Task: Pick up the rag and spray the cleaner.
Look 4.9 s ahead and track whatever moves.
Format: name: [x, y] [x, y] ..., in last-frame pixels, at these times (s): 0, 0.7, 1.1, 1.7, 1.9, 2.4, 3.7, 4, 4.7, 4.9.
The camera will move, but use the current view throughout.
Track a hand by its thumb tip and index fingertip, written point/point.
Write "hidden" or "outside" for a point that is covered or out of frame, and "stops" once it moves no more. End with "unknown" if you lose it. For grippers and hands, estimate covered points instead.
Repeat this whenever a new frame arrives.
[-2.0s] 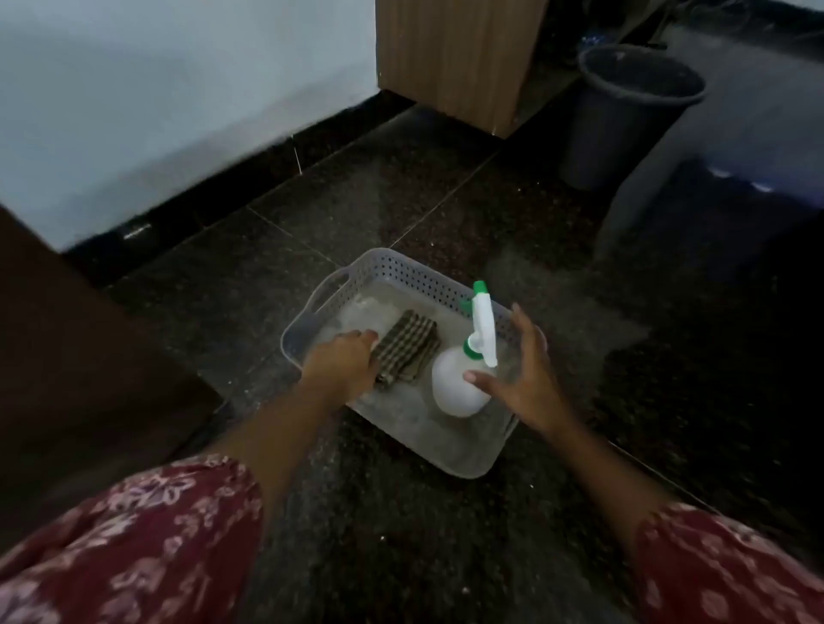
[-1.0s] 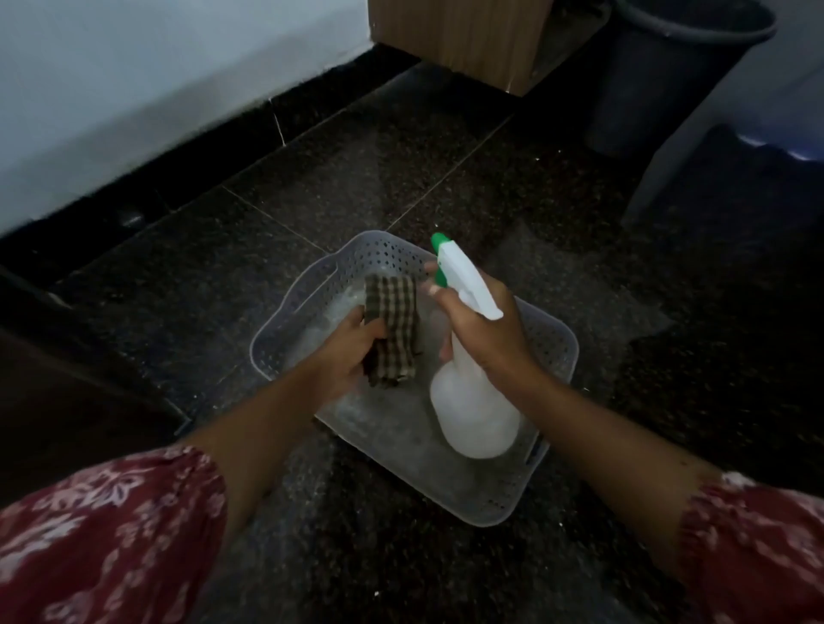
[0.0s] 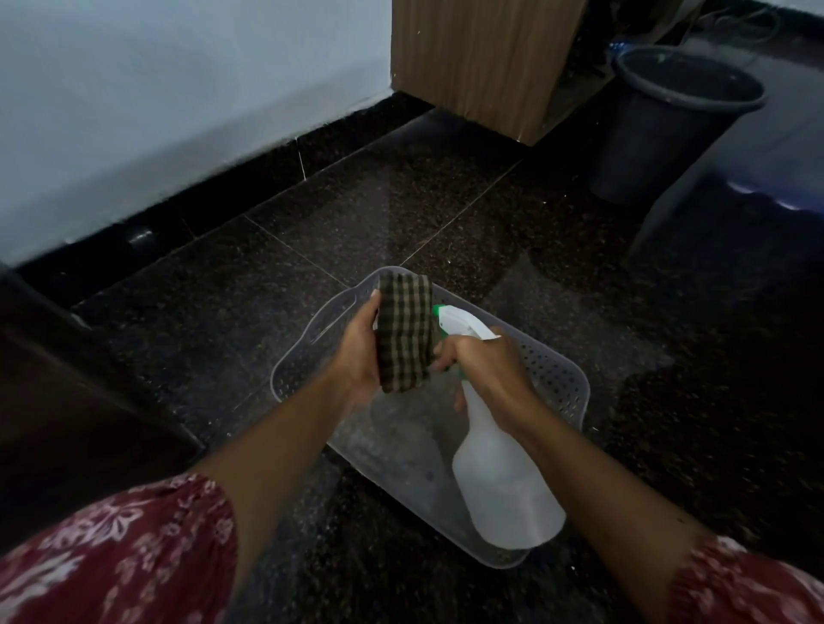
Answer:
green checkered rag: [404, 333] [409, 323] [410, 318] [408, 308] [409, 306] [419, 318] [402, 293] [400, 293] [417, 338] [422, 341]
white spray bottle with green nozzle: [494, 453] [497, 454] [503, 466] [510, 471] [511, 472] [512, 459] [496, 460] [499, 457] [499, 407] [496, 403]
left hand: [381, 292]/[429, 311] [387, 280]/[432, 296] [388, 275]/[432, 292] [387, 267]/[430, 279] [389, 265]/[431, 277] [395, 276]/[440, 283] [376, 255]/[426, 265] [375, 255]/[427, 269] [403, 307]/[428, 319] [408, 309]/[424, 317]
right hand: [442, 365]/[441, 362] [449, 373]/[444, 356] [453, 380]/[449, 361] [451, 380]/[448, 363] [451, 382]/[447, 363] [453, 368]/[449, 373] [447, 372]/[442, 359] [457, 378]/[451, 365] [473, 358]/[491, 325] [482, 407]/[517, 336]

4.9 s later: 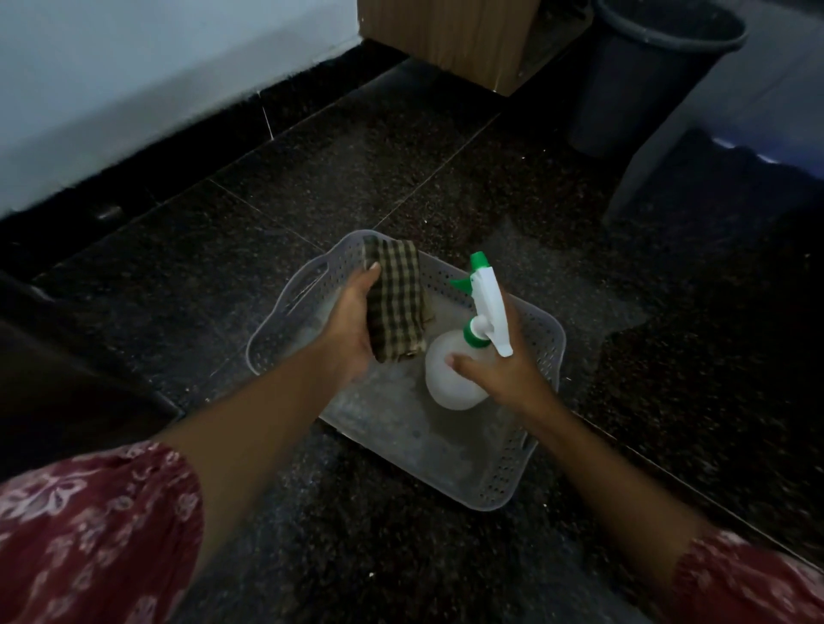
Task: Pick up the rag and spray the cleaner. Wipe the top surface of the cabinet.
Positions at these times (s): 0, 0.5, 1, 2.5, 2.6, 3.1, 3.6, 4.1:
green checkered rag: [395, 299] [313, 237] hidden hidden hidden hidden hidden hidden
white spray bottle with green nozzle: [466, 352] [491, 429] [491, 429] hidden hidden hidden hidden hidden
left hand: [379, 266]/[398, 275] [267, 166]/[311, 172] unknown
right hand: [455, 360]/[489, 289] [343, 174]/[364, 199] unknown

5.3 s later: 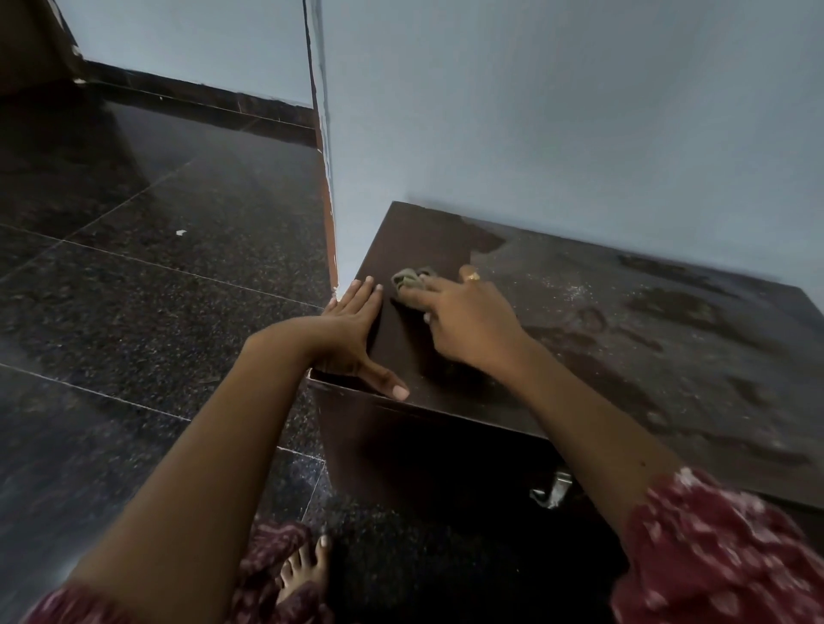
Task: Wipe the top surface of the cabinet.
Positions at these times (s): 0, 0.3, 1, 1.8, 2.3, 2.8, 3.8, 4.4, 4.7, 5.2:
green checkered rag: [412, 284] [402, 357] [446, 261] [474, 306] [503, 388] [500, 396] [517, 231] [540, 374] [595, 421] [553, 286]
left hand: [401, 397]/[380, 281] [402, 403]/[381, 287] [458, 344]/[422, 284] [463, 389]/[422, 287] [438, 430]/[434, 300] [449, 425]/[436, 299] [504, 351]/[469, 293] [505, 349]/[479, 295] [530, 359]/[512, 306] [538, 360]/[520, 303]
right hand: [424, 307]/[392, 275] [442, 391]/[398, 377] [470, 269]/[432, 260] [499, 324]/[456, 296] [563, 445]/[502, 403] [540, 453]/[491, 409] [537, 244]/[511, 228] [579, 416]/[527, 381] [656, 459]/[586, 429] [587, 294]/[542, 282]

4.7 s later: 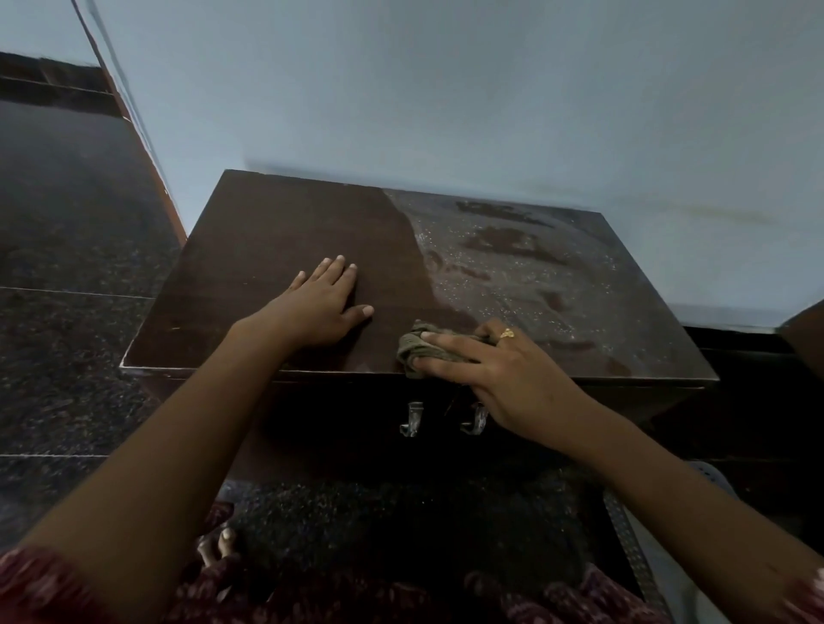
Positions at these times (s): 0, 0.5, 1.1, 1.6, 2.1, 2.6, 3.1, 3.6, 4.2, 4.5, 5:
green checkered rag: [425, 349] [393, 236] [410, 205] [443, 305] [477, 300] [436, 201] [476, 249] [534, 348] [479, 227] [489, 202] [540, 280]
left hand: [371, 307]/[353, 260] [378, 306]/[361, 256] [378, 308]/[361, 255] [409, 321]/[397, 269] [435, 307]/[418, 265] [440, 294]/[424, 251] [442, 297]/[425, 254] [467, 306]/[453, 264] [472, 291]/[461, 254] [473, 290]/[460, 255] [470, 294]/[457, 262]
right hand: [472, 369]/[420, 358] [422, 239]/[383, 234] [432, 215]/[409, 204] [475, 322]/[431, 301] [510, 311]/[466, 295] [459, 208]/[428, 199] [497, 262]/[462, 246] [580, 374]/[525, 355] [504, 233]/[468, 225] [512, 213]/[480, 198] [561, 304]/[522, 275]

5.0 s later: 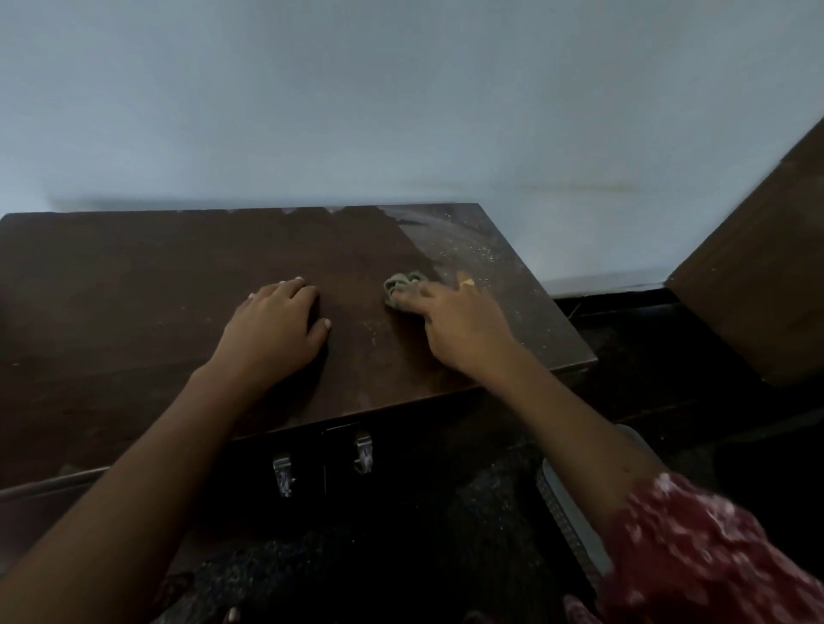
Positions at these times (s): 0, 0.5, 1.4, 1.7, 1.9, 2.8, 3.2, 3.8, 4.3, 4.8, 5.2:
green checkered rag: [404, 289] [466, 302] [529, 297] [512, 272] [461, 261] [486, 260] [487, 284] [477, 219] [406, 210] [475, 213] [432, 212]
left hand: [330, 318]/[316, 283] [354, 323]/[345, 285] [509, 306]/[531, 265] [500, 275]/[522, 246] [450, 268]/[471, 235] [468, 263]/[481, 242] [479, 299]/[497, 269] [464, 227]/[474, 200] [389, 203]/[398, 195] [466, 214]/[479, 194] [412, 221]/[426, 195]
right hand: [429, 312]/[385, 287] [467, 333]/[450, 296] [527, 317]/[516, 281] [512, 290]/[505, 262] [460, 278]/[457, 247] [484, 276]/[476, 246] [493, 317]/[487, 282] [478, 235]/[472, 209] [409, 213]/[406, 192] [481, 224]/[481, 208] [423, 228]/[428, 204]

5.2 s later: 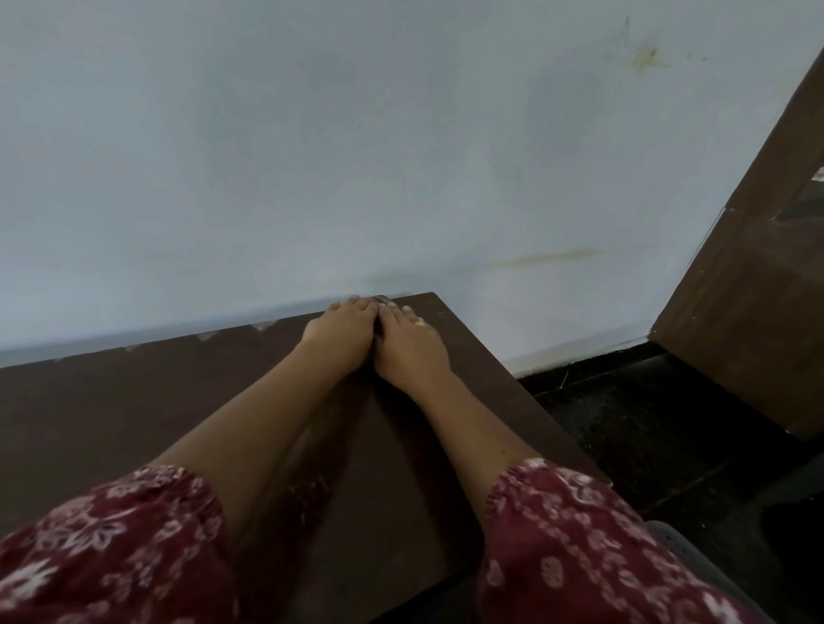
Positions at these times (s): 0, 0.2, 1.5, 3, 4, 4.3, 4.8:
green checkered rag: [380, 313] [317, 323] [189, 373] outside outside outside [210, 350]
left hand: [357, 326]/[372, 294] [301, 344]/[316, 308] [172, 407]/[191, 349] outside outside outside [174, 355]/[197, 336]
right hand: [371, 333]/[374, 303] [319, 349]/[322, 314] [206, 402]/[200, 359] outside outside outside [206, 374]/[205, 339]

